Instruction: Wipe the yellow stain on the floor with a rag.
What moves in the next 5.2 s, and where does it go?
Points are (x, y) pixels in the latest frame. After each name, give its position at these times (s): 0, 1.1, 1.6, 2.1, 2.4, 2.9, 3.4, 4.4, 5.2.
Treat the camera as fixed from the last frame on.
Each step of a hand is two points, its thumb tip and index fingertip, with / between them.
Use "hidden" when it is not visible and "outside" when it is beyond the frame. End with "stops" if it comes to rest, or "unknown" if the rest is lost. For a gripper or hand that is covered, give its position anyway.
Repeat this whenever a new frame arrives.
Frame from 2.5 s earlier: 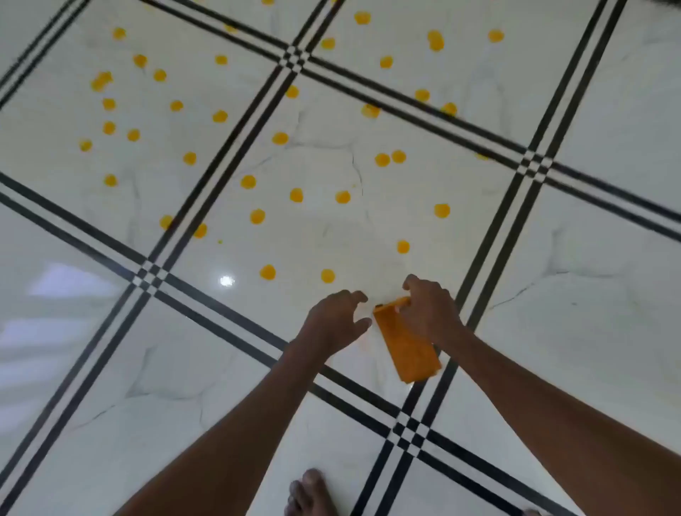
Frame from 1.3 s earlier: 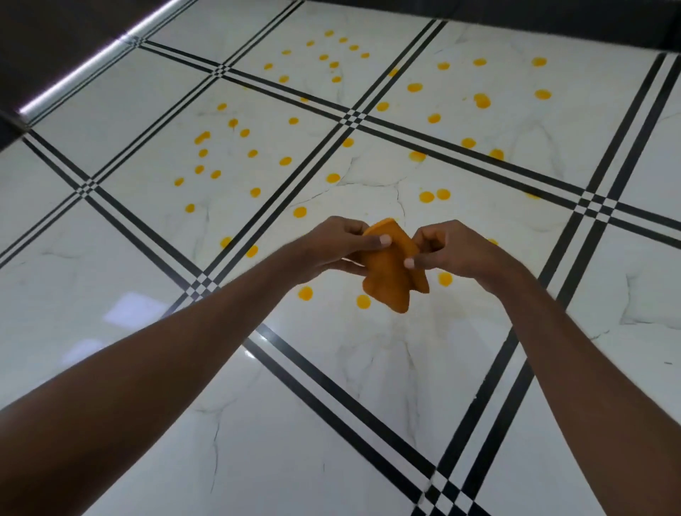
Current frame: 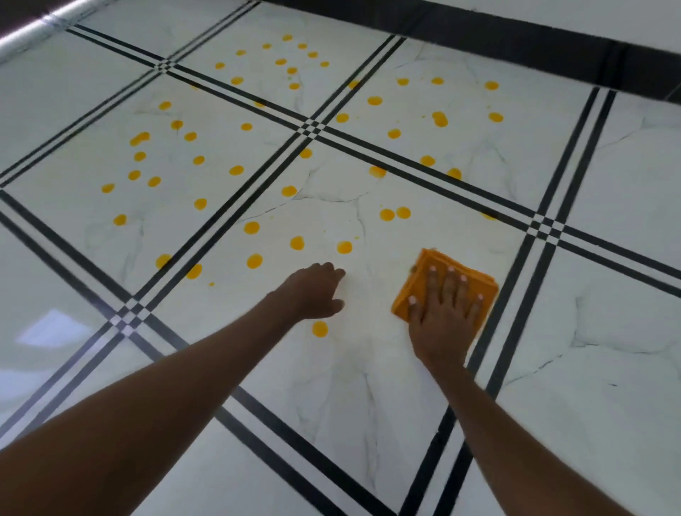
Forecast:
orange rag: (444, 293) (403, 342) (338, 326) (259, 332) (295, 306) (255, 276) (221, 235) (320, 190) (276, 179)
left hand: (340, 301)/(340, 269) (336, 299)/(343, 265) (271, 293)/(296, 270) (213, 372)/(205, 304) (188, 376)/(160, 305) (175, 368)/(142, 292) (177, 366)/(145, 289) (257, 296)/(234, 227) (256, 290)/(225, 223)
right hand: (419, 301)/(441, 275) (367, 352)/(393, 317) (308, 345)/(318, 303) (245, 359)/(234, 317) (269, 325)/(283, 285) (239, 293)/(252, 265) (205, 254)/(212, 227) (300, 202)/(314, 185) (262, 188)/(270, 172)

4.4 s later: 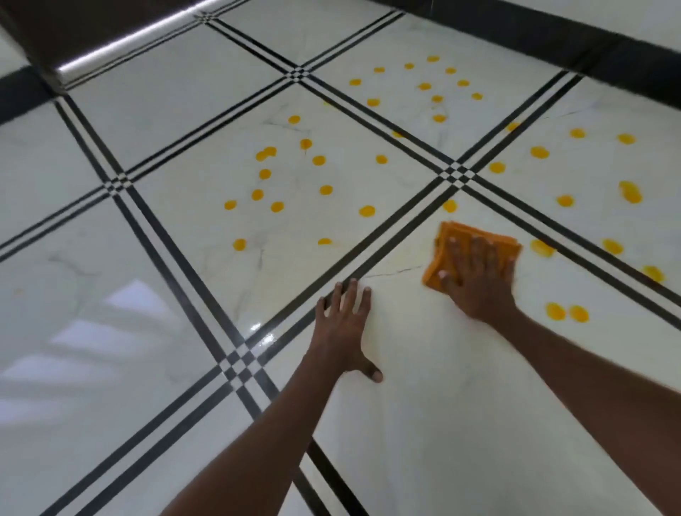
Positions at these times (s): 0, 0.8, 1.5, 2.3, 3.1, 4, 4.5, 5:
orange rag: (472, 261) (420, 236) (453, 284) (452, 328) (522, 318) (528, 263) outside (603, 254)
left hand: (380, 377)/(364, 285) (381, 370)/(355, 278) (382, 371)/(356, 279) (382, 370)/(358, 280) (400, 359)/(419, 279) (445, 343)/(433, 257) (454, 326)/(437, 252) (477, 308)/(464, 245)
right hand: (441, 268)/(456, 246) (400, 242)/(407, 221) (467, 280)/(467, 235) (433, 349)/(426, 312) (494, 338)/(496, 299) (493, 278)/(504, 249) (666, 366)/outside (570, 269)/(575, 249)

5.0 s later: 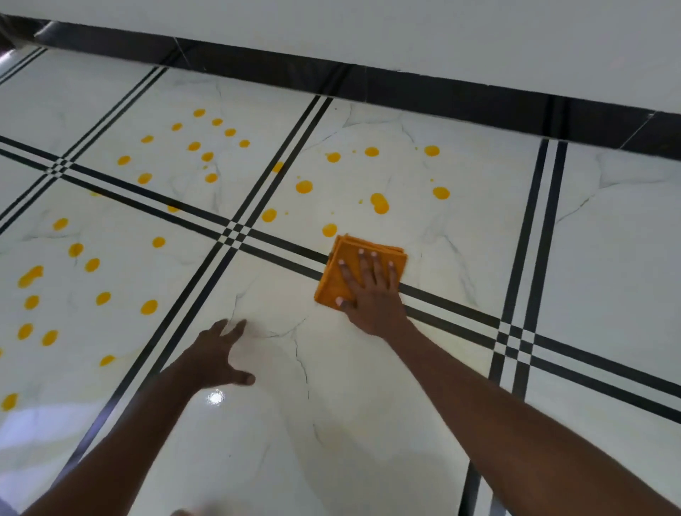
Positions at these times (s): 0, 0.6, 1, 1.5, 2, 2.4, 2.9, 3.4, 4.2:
orange rag: (361, 276) (331, 362) (351, 269) (365, 263) (394, 235) (367, 253) (325, 234) (340, 196) (284, 207)
left hand: (256, 380)/(241, 314) (279, 364)/(278, 294) (272, 365)/(266, 297) (261, 343)/(246, 289) (262, 342)/(247, 290) (262, 339)/(248, 294) (270, 299)/(253, 249) (259, 289)/(244, 223) (262, 283)/(235, 221)
right hand: (341, 298)/(351, 271) (307, 391)/(320, 345) (324, 286)/(343, 259) (357, 264)/(377, 249) (394, 215)/(396, 208) (343, 253)/(352, 235) (302, 238)/(312, 217) (317, 200)/(332, 185) (263, 217)/(275, 189)

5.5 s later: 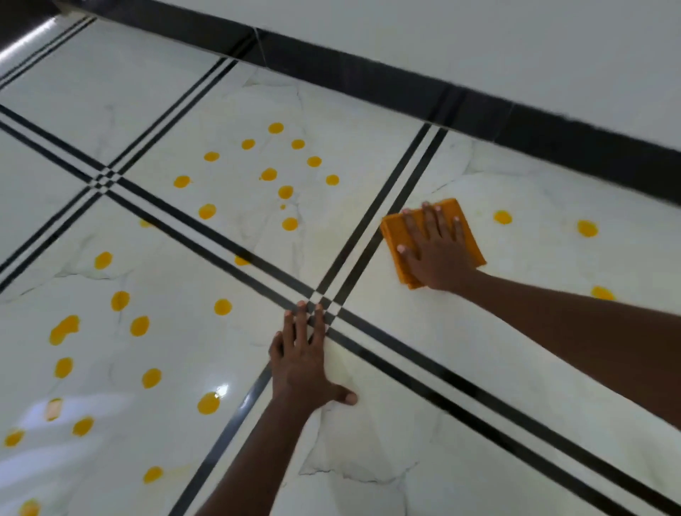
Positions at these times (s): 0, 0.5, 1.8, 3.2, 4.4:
orange rag: (432, 243) (455, 267) (521, 254) (409, 273) (335, 301)
left hand: (357, 392)/(314, 304) (423, 338)/(387, 251) (434, 322)/(413, 241) (371, 331)/(326, 273) (281, 363)/(278, 340)
right hand: (403, 247)/(413, 214) (424, 275)/(430, 237) (494, 253)/(508, 223) (377, 285)/(389, 244) (306, 335)/(305, 290)

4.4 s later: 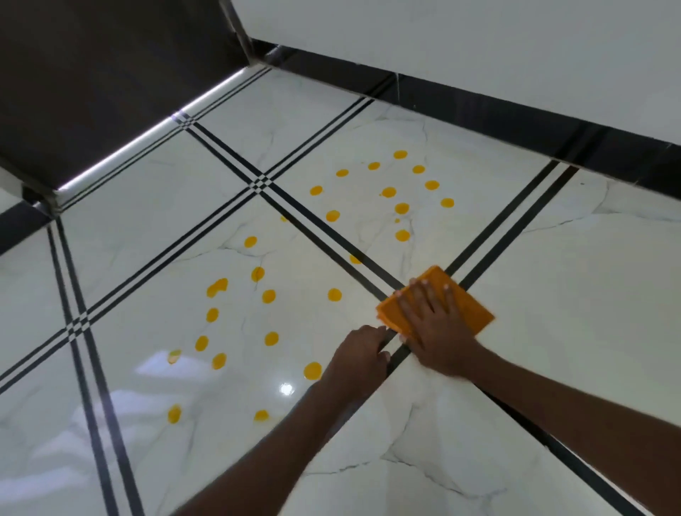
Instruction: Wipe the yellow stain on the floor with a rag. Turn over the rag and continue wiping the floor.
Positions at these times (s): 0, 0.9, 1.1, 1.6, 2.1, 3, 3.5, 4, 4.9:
orange rag: (435, 311) (268, 273) (268, 264) (233, 246) (287, 294) (173, 300) (212, 343) (228, 347) (328, 434)
left hand: (383, 349)/(380, 330) (297, 269)/(282, 262) (261, 267)/(259, 253) (190, 307)/(174, 266) (200, 223)/(232, 203) (85, 307)/(87, 244) (155, 352)/(166, 333) (171, 346)/(170, 339) (226, 483)/(219, 393)
right hand: (403, 334)/(407, 295) (283, 216)/(270, 235) (276, 207)/(269, 216) (223, 175)/(229, 131) (331, 139)/(313, 210) (193, 233)/(193, 198) (255, 286)/(246, 281) (248, 289)/(237, 287) (300, 432)/(320, 386)

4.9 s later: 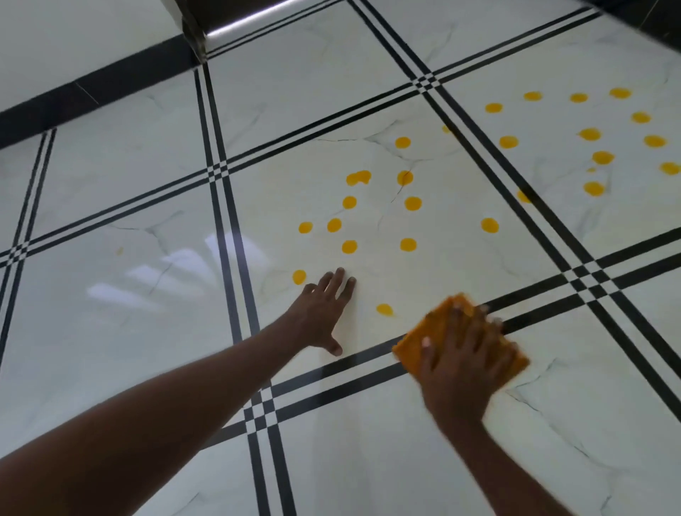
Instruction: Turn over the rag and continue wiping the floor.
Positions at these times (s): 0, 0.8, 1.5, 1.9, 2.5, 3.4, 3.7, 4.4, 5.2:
orange rag: (461, 350) (484, 253) (373, 270) (315, 288) (295, 223) (355, 225) (402, 157) (391, 187) (462, 212)
left hand: (339, 350)/(349, 275) (343, 352)/(348, 270) (317, 274)/(302, 241) (251, 310)/(248, 243) (251, 306)/(244, 239) (317, 199)/(300, 179) (315, 200)/(300, 179) (316, 198)/(299, 177) (383, 222)/(368, 170)
right hand: (431, 337)/(463, 305) (460, 234)/(491, 214) (350, 275)/(350, 238) (294, 297)/(289, 259) (279, 234)/(278, 204) (336, 230)/(344, 195) (381, 156)/(397, 132) (371, 185)/(389, 156) (439, 201)/(471, 176)

